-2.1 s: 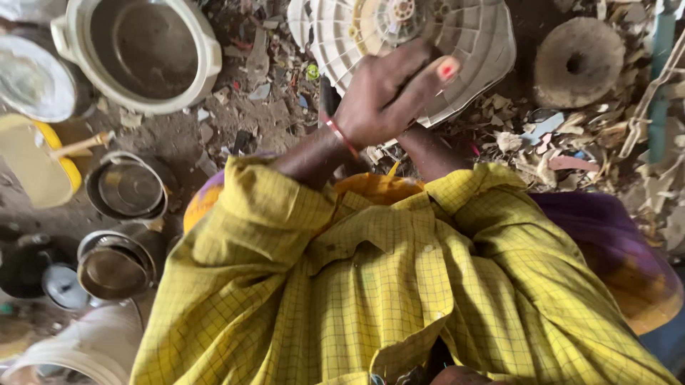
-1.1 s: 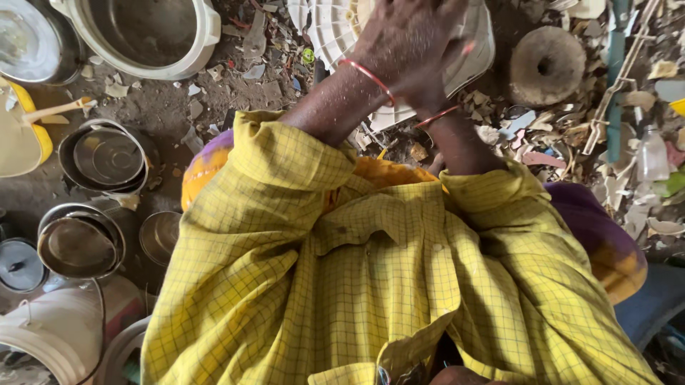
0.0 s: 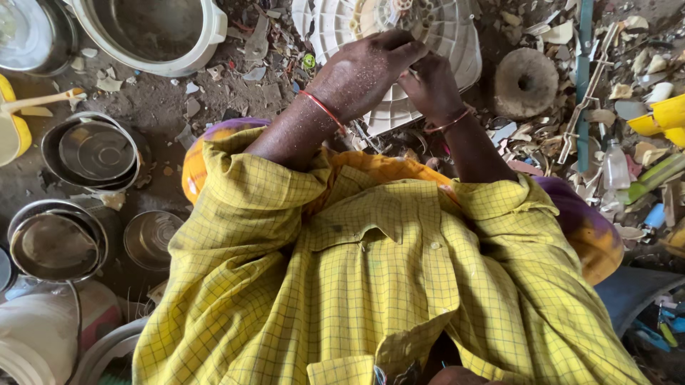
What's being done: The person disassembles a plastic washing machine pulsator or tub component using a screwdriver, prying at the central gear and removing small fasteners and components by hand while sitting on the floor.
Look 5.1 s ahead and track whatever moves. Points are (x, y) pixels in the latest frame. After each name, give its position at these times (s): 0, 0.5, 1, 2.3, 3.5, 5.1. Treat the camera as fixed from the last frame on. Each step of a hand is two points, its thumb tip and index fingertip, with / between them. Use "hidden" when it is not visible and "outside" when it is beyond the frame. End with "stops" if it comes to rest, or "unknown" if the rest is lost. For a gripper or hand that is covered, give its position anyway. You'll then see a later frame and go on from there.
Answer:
left hand: (399, 68)/(422, 40) (401, 45)/(417, 21) (415, 47)/(426, 3) (247, 87)/(260, 39) (496, 18)/outside unknown
right hand: (397, 72)/(396, 58) (388, 59)/(392, 52) (396, 52)/(408, 33) (285, 80)/(270, 50) (426, 25)/(431, 15) (430, 26)/(431, 19)

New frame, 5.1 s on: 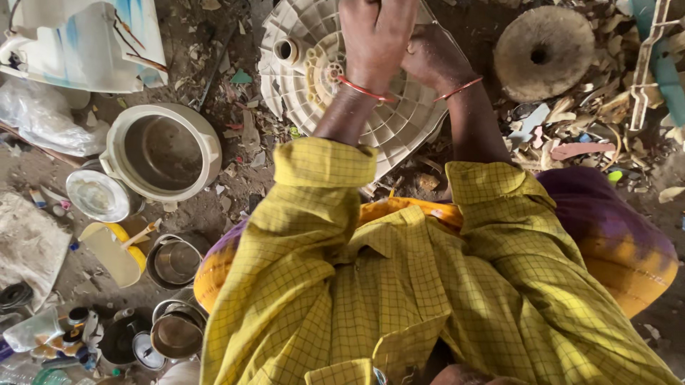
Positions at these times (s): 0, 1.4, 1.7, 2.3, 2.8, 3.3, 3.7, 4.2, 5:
right hand: (392, 53)/(393, 48) (378, 53)/(377, 43) (373, 53)/(376, 44) (374, 44)/(378, 43) (370, 46)/(362, 34) (370, 42)/(368, 33) (371, 44)/(364, 38) (367, 38)/(364, 25) (365, 35)/(366, 28)

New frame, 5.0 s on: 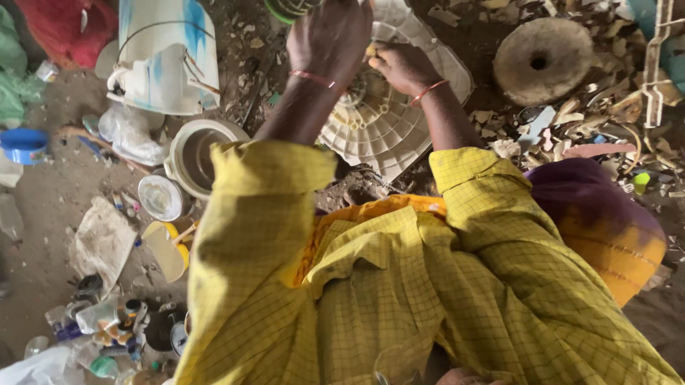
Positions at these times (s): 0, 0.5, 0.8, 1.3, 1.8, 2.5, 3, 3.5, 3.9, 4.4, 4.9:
green-handled screwdriver: hidden hidden (367, 36) (367, 21) (366, 22) (365, 25) (367, 32) (384, 31) (379, 34) (378, 43) (385, 36)
left hand: (358, 10)/(350, 14) (349, 9)/(345, 12) (359, 19)/outside (369, 13)/(355, 6) (374, 18)/(350, 18) (377, 24)/(360, 7) (372, 42)/(370, 27) (390, 33)/(373, 15) (384, 33)/(374, 23) (369, 45)/(375, 23) (387, 41)/(377, 19)
right hand: (371, 60)/(373, 54) (372, 54)/(372, 48) (372, 57)/(368, 54) (374, 57)/(370, 56) (376, 61)/(373, 57) (378, 60)/(383, 60) (380, 65)/(378, 63) (383, 66)/(384, 59) stops

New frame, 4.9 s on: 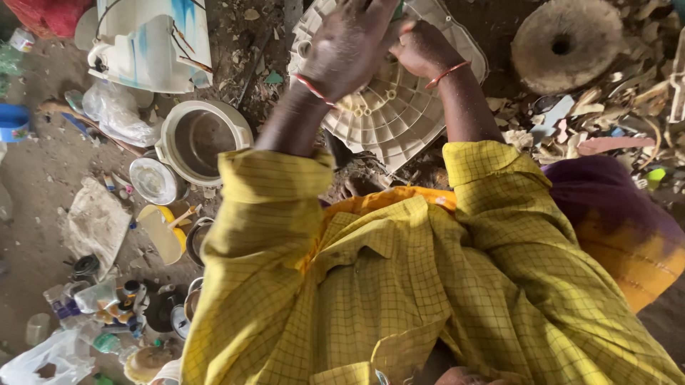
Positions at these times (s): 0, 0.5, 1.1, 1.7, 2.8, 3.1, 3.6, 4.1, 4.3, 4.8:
left hand: (405, 19)/outside (408, 5)/outside (420, 10)/outside (409, 2)/outside (409, 7)/outside (414, 11)/outside (413, 40)/outside (437, 27)/outside (427, 34)/outside (431, 32)/outside
right hand: (389, 44)/(394, 39) (392, 43)/(397, 40) (399, 44)/(404, 40) (402, 44)/(409, 44) (402, 48)/(407, 45) (402, 44)/(399, 14) (411, 25)/(407, 6) (406, 36)/(412, 4) (441, 38)/(425, 14) (439, 40)/(421, 17)

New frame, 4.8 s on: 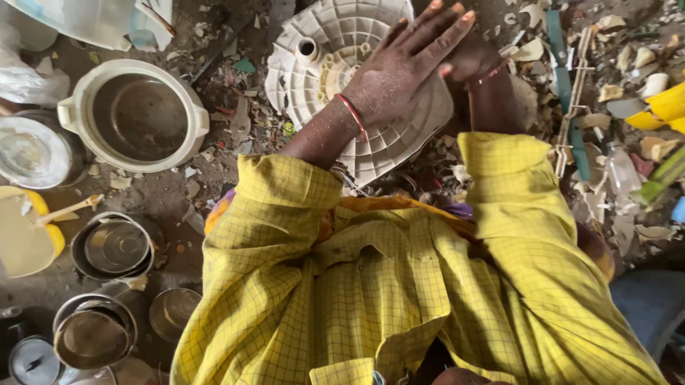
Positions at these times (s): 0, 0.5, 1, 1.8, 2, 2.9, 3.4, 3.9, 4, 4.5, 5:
left hand: (442, 70)/(465, 18) (442, 63)/(460, 17) (438, 66)/(458, 19) (389, 41)/(404, 3) (403, 54)/(418, 16) (401, 60)/(417, 17) (409, 79)/(427, 42) (401, 93)/(416, 66) (399, 95)/(416, 73) (399, 96)/(430, 74) (395, 105)/(418, 76)
right hand: (427, 79)/(416, 54) (423, 65)/(404, 42) (411, 65)/(412, 27) (404, 59)/(410, 60) (402, 67)/(403, 67) (398, 65)/(397, 60) (397, 62)/(398, 60) (392, 68)/(397, 58) (394, 71)/(399, 59) (367, 82)/(368, 86) (366, 95)/(362, 96)

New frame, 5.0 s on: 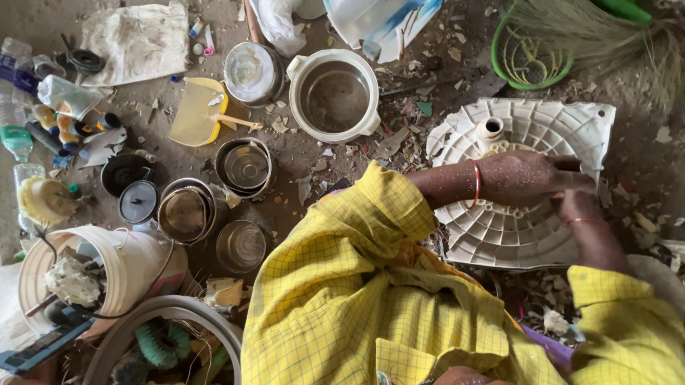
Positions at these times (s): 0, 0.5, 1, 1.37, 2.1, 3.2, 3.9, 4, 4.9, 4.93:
left hand: (555, 197)/(595, 187) (553, 195)/(598, 187) (555, 202)/(601, 191) (566, 196)/(605, 191) (572, 192)/(615, 185) (569, 195)/(606, 186) (570, 192)/(601, 189) (569, 192)/(603, 190) (565, 196)/(609, 191) (565, 197)/(609, 191)
right hand: (533, 175)/(525, 176) (530, 178)/(521, 173) (537, 174)/(525, 163) (587, 190)/(569, 171) (561, 189)/(563, 182) (558, 189)/(558, 183) (547, 184)/(547, 174) (542, 200)/(556, 179) (558, 175)/(553, 175) (552, 182)/(555, 179)

